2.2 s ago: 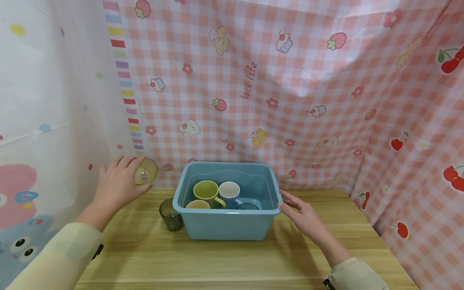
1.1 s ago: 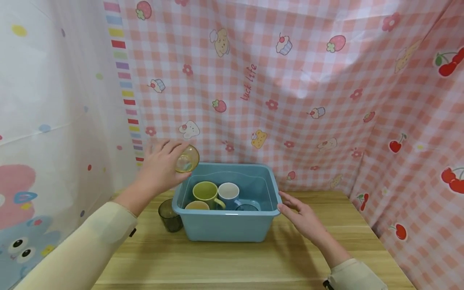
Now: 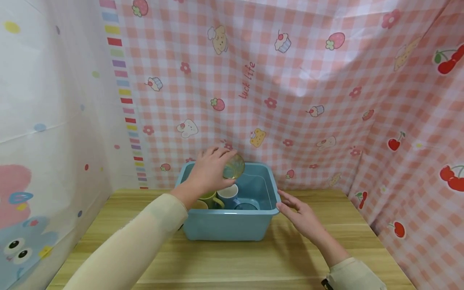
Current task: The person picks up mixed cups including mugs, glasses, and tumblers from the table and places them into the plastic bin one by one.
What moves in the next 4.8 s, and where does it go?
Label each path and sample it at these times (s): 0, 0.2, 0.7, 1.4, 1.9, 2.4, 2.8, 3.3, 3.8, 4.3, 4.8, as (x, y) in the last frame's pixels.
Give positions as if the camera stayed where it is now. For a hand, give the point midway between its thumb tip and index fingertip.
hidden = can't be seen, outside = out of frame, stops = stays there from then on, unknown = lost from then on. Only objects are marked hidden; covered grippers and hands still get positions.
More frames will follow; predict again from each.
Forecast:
clear yellow glass: (233, 166) (240, 169) (254, 177) (260, 187) (259, 190) (257, 191) (253, 193) (251, 193) (251, 195) (247, 196) (247, 196)
left hand: (235, 165) (242, 167) (255, 173) (260, 182) (259, 185) (256, 187) (254, 188) (250, 189) (248, 193) (241, 187) (244, 186)

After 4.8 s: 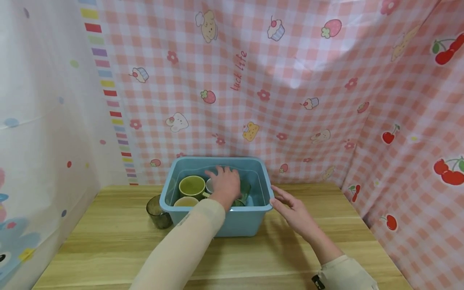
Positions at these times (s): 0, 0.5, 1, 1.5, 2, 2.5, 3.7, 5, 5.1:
left hand: (237, 182) (227, 163) (162, 161) (149, 197) (157, 204) (163, 202) (167, 204) stops

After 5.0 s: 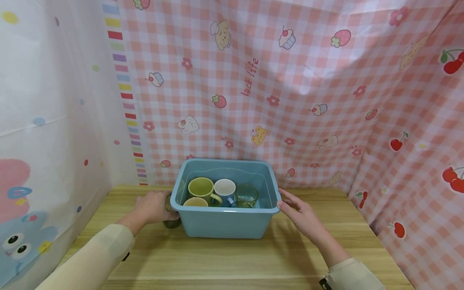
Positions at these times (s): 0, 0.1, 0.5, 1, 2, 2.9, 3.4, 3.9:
smoky gray glass: (170, 210) (170, 210) (170, 210) (169, 211) (152, 195) (145, 183) (147, 174) (156, 173)
left hand: (177, 203) (177, 203) (177, 203) (176, 202) (157, 185) (152, 173) (153, 171) (160, 169)

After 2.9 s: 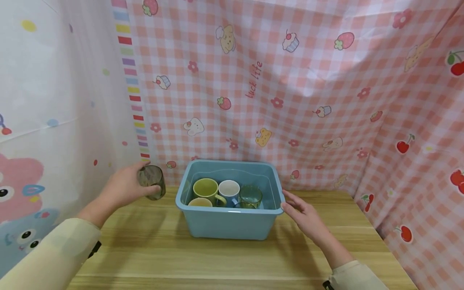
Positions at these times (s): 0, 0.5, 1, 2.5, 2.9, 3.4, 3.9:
smoky gray glass: (152, 182) (153, 174) (162, 172) (181, 169) (185, 171) (193, 174) (200, 176)
left hand: (158, 173) (159, 171) (166, 169) (186, 167) (190, 169) (198, 171) (206, 173)

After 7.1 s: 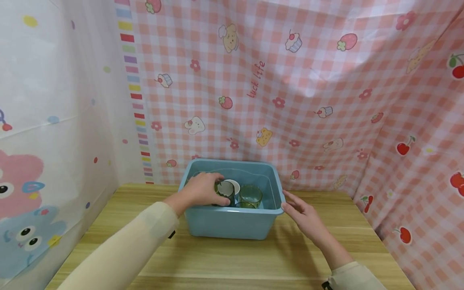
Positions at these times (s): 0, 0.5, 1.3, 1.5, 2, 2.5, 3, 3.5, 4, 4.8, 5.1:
smoky gray glass: (224, 193) (223, 193) (224, 193) (224, 194) (225, 193) (228, 197) (228, 199) stops
left hand: (226, 187) (224, 188) (226, 188) (225, 190) (227, 190) (229, 195) (230, 196) (229, 198) stops

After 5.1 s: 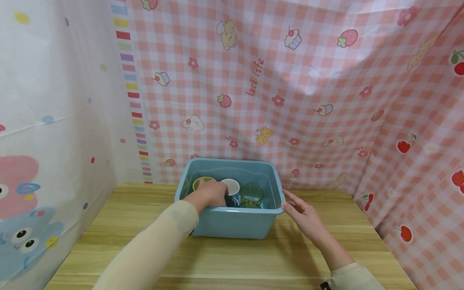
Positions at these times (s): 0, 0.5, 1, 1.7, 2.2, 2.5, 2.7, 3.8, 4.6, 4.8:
left hand: (227, 200) (222, 204) (222, 203) (227, 200) (224, 186) (223, 181) (223, 180) (212, 175) (198, 174) (194, 174)

